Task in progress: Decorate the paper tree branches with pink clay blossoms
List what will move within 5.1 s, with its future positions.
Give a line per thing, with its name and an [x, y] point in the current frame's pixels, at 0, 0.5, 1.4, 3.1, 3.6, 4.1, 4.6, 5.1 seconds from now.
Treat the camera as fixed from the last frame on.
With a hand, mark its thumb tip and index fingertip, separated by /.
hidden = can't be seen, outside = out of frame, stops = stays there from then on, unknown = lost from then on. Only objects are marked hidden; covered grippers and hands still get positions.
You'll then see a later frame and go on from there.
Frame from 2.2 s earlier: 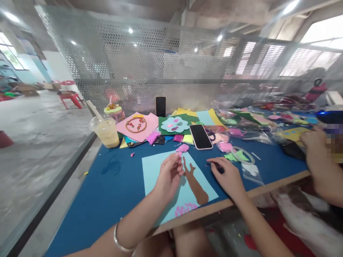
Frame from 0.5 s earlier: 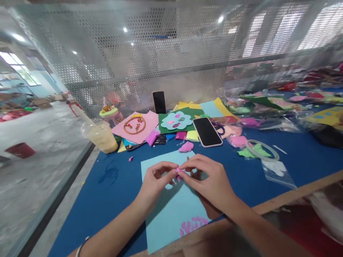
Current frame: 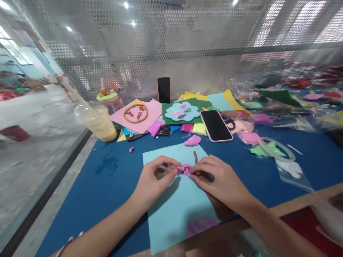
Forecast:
pink clay lump: [193, 141] [193, 141] [193, 141] [193, 141] [191, 138] [191, 141] [196, 148] [193, 142]
left hand: [179, 169]/[180, 167] [179, 174]/[186, 173] [179, 183]/[190, 177] [173, 156]/[176, 152] [188, 140]/[184, 141] [185, 144]/[182, 148] [189, 151]/[188, 153] [180, 144]/[180, 148]

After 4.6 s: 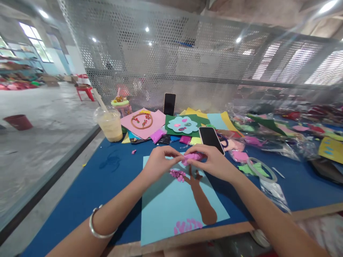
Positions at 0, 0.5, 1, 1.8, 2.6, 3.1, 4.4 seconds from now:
pink clay lump: [192, 157] [190, 152] [192, 149] [197, 147] [197, 147] [198, 147] [205, 137]
left hand: [186, 159]/[185, 160] [179, 152]/[178, 155] [181, 152]/[184, 150] [210, 152]/[206, 158] [216, 178]/[219, 177] [190, 147]/[197, 145] [157, 231]/[161, 199]
right hand: [189, 161]/[186, 158] [189, 154]/[186, 153] [194, 148]/[187, 145] [203, 142]/[197, 142] [207, 140]/[201, 139] [207, 145]/[200, 139] [209, 138]/[207, 139]

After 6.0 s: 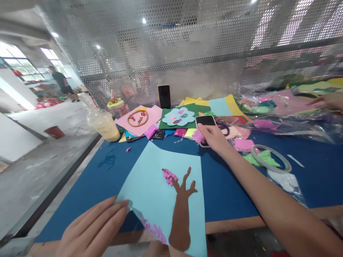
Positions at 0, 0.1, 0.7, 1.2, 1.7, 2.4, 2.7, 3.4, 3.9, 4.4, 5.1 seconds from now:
light blue paper sheet with brown tree: hidden [159, 186] [146, 169] stops
pink clay lump: [198, 136] [198, 136] [192, 137] [188, 142] [187, 143] [195, 140] stops
small pink clay piece: hidden hidden hidden hidden hidden [182, 146] [184, 149] [189, 157] [192, 163] [192, 163] hidden
right hand: [197, 124]/[203, 139] [196, 125]/[203, 139] [183, 139]/[187, 141] [183, 142]/[181, 142] [182, 145]/[181, 145] [191, 142]/[189, 143] stops

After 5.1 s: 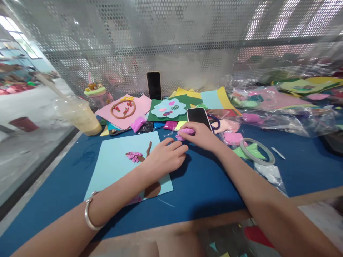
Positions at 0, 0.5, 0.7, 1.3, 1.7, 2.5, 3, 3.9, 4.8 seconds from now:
small pink clay piece: hidden hidden hidden [181, 147] [181, 148] [181, 148] [181, 148] [182, 171] [183, 161]
left hand: [184, 155]/[178, 160] [183, 156]/[176, 161] [184, 155]/[177, 159] [179, 146]/[179, 148] [177, 139]/[176, 139] [180, 150]/[181, 143] [179, 149]/[181, 140] [180, 173]/[186, 164] [179, 169]/[184, 158]

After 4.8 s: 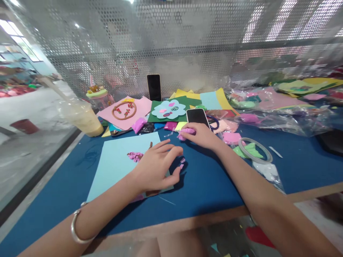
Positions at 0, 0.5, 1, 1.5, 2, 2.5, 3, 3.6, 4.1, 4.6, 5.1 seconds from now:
pink clay lump: [186, 133] [183, 140] [182, 149] [188, 150] [180, 162] [183, 144] [180, 145] [174, 150] [174, 150] [188, 138] [192, 135]
small pink clay piece: hidden hidden hidden hidden hidden hidden hidden hidden hidden [160, 137] [184, 163]
left hand: [179, 167]/[184, 157] [173, 153]/[169, 152] [168, 152]/[166, 153] [167, 152]/[165, 153] [164, 147]/[162, 149] [163, 146]/[162, 148] [167, 145]/[167, 145] [168, 149]/[166, 153] [168, 148]/[167, 154] [162, 138]/[171, 149] [181, 165]/[178, 171]
right hand: [182, 134]/[180, 135] [186, 139]/[183, 138] [183, 161]/[181, 159] [188, 154]/[182, 150] [183, 162]/[177, 162] [185, 146]/[182, 133] [175, 147]/[176, 143] [168, 155]/[168, 148] [168, 155]/[169, 149] [183, 141]/[183, 137] [187, 138]/[188, 133]

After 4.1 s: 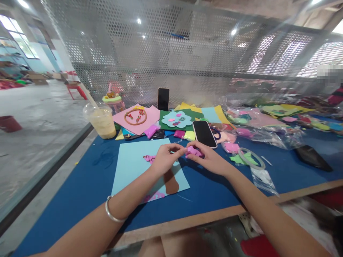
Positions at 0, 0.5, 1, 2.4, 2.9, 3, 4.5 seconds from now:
pink clay lump: [193, 151] [200, 143] [203, 142] [200, 147] [198, 148] [199, 148] [194, 147]
small pink clay piece: hidden [182, 140] [199, 164] [193, 148] stops
left hand: [189, 149]/[186, 155] [185, 141]/[189, 151] [199, 165]/[193, 171] [190, 155]/[196, 149] [189, 156]/[196, 150] [189, 156]/[196, 151] [189, 154]/[191, 154]
right hand: [187, 156]/[186, 152] [196, 146]/[195, 142] [199, 144]/[199, 140] [196, 151]/[194, 150] [195, 153]/[194, 151] [196, 152]/[194, 151] [192, 153]/[188, 154]

